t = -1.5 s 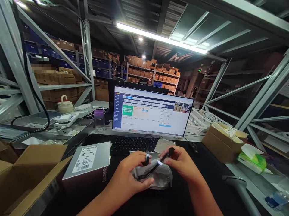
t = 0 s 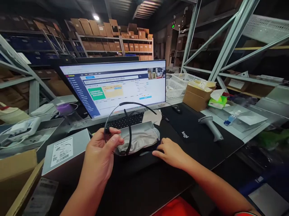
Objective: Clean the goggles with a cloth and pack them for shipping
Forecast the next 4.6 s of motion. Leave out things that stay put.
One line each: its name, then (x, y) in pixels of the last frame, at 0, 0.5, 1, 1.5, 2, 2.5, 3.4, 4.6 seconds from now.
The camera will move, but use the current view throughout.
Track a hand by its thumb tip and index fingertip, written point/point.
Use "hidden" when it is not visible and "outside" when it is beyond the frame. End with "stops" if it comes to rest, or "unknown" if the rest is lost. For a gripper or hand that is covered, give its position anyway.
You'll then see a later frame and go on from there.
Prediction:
clear goggles with black arms: (126, 125) (131, 122) (135, 121) (139, 124) (137, 127) (132, 126) (128, 121) (135, 119)
light grey cleaning cloth: (152, 117) (152, 117) (152, 117) (152, 117) (152, 117) (152, 117) (156, 116) (139, 130)
clear protective film strip: (146, 153) (153, 149) (160, 145) stops
left hand: (120, 133)/(116, 132) (125, 122)/(125, 123) (134, 139)/(137, 130) (131, 137)/(127, 115) (124, 135)/(129, 125) (119, 135)/(123, 124) (119, 127)/(118, 121) (134, 136)/(137, 126)
right hand: (152, 153)/(157, 153) (146, 139)/(134, 136) (151, 110)/(148, 111) (154, 113)/(150, 115) (158, 108)/(155, 103) (160, 112)/(161, 112) (158, 105)/(157, 108) (140, 123)/(151, 122)

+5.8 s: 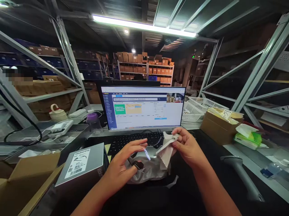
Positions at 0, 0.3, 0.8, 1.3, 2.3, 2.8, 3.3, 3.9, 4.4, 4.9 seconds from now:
clear goggles with black arms: (147, 154) (146, 154) (148, 144) (145, 149) (145, 152) (148, 159) (153, 161) (154, 159) (152, 158) (150, 155)
light grey cleaning cloth: (167, 149) (169, 153) (146, 167) (152, 146) (145, 158) (150, 162) (152, 166) (153, 165) (157, 163) (151, 166)
left hand: (135, 164)/(145, 151) (134, 164)/(144, 151) (137, 162)/(146, 147) (137, 159)/(144, 143) (137, 161)/(140, 141) (140, 170)/(149, 144) (142, 172)/(150, 147) (145, 166)/(150, 144) (145, 166)/(149, 144) (142, 165)/(145, 141)
right hand: (172, 142)/(174, 135) (177, 142)/(181, 140) (143, 185)/(132, 172) (149, 167)/(138, 157) (153, 169)/(144, 145) (148, 162)/(151, 155) (152, 162)/(155, 152) (145, 163)/(150, 155) (153, 159)/(157, 153) (148, 165)/(156, 160)

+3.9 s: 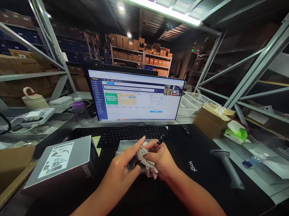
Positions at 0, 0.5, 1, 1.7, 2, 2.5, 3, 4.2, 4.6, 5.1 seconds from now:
clear goggles with black arms: (148, 155) (147, 154) (144, 151) (143, 151) (141, 153) (138, 155) (136, 164) (146, 140) (141, 140) (146, 152)
light grey cleaning cloth: (147, 161) (152, 160) (145, 162) (168, 142) (176, 135) (145, 154) (147, 173) (148, 163) (140, 163) (155, 145)
left hand: (139, 162)/(145, 138) (138, 162)/(144, 139) (135, 160)/(140, 136) (131, 160)/(140, 136) (128, 164)/(144, 142) (124, 154)/(133, 143) (125, 159)/(139, 151) (134, 171)/(145, 155) (137, 173)/(139, 155) (134, 177)/(146, 167)
right hand: (139, 159)/(145, 151) (148, 156)/(153, 149) (142, 161)/(151, 156) unknown

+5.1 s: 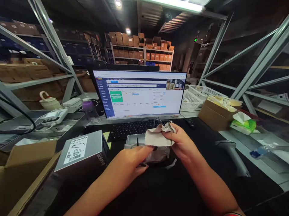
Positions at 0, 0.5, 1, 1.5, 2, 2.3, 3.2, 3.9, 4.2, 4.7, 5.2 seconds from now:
clear goggles with black arms: (151, 143) (146, 132) (157, 138) (147, 131) (150, 130) (156, 132) (149, 131) (149, 139) (153, 155) (150, 153) (151, 155)
light grey cleaning cloth: (159, 136) (144, 158) (161, 141) (142, 154) (149, 149) (166, 136) (147, 154) (186, 132) (177, 142) (152, 167) (152, 171)
left hand: (142, 165)/(152, 155) (145, 160)/(146, 147) (139, 162)/(149, 158) (147, 152)/(146, 142) (148, 151)/(148, 148) (150, 151)/(151, 152) (145, 150)/(147, 146) (129, 152)/(138, 150) (132, 163)/(144, 163) (148, 161)/(150, 165) (149, 163)/(152, 166)
right hand: (161, 133)/(170, 134) (153, 152)/(162, 156) (164, 135)/(169, 135) (143, 153)/(156, 156) (149, 143)/(156, 143) (165, 131)/(163, 130) (153, 154)/(159, 157) (190, 134)/(200, 132) unknown

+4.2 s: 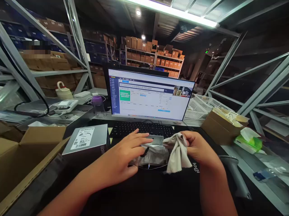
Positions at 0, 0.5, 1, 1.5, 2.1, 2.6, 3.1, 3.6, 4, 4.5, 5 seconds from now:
clear goggles with black arms: (154, 156) (150, 153) (151, 155) (153, 156) (158, 155) (154, 151) (161, 161) (157, 152) (159, 158) stops
light grey cleaning cloth: (178, 147) (151, 167) (150, 171) (163, 171) (175, 163) (161, 166) (176, 175) (161, 169) (183, 163) (184, 151) (175, 173)
left hand: (132, 160)/(143, 162) (148, 161)/(148, 165) (149, 163)/(150, 166) (151, 165)/(152, 164) (153, 167)/(150, 161) (152, 163)/(150, 165) (154, 173)/(155, 168) (154, 168)/(155, 166) (149, 168)/(148, 162) (148, 166)/(146, 161) (152, 168)/(151, 163)

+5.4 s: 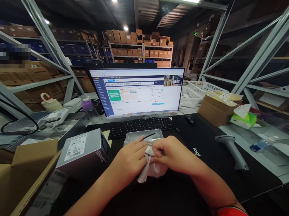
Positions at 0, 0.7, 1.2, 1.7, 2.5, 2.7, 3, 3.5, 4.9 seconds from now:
clear goggles with black arms: (152, 147) (145, 136) (135, 124) (135, 126) (141, 126) (147, 127) (153, 129) (143, 125) (143, 132)
light grey cleaning cloth: (150, 164) (179, 120) (142, 136) (154, 130) (143, 145) (149, 145) (161, 135) (142, 146) (149, 126)
left hand: (152, 160)/(151, 160) (141, 148)/(137, 143) (132, 139)/(129, 134) (135, 141)/(129, 133) (135, 144)/(136, 137) (137, 145)/(140, 138) (141, 146)/(146, 142) (134, 143)/(137, 136) (139, 145)/(141, 141)
right hand: (152, 160)/(166, 155) (179, 114)/(185, 113) (147, 138)/(155, 137) (155, 125)/(159, 119) (145, 149)/(143, 150) (149, 148)/(152, 148) (163, 128)/(168, 127) (142, 151)/(141, 154) (155, 144)/(142, 134)

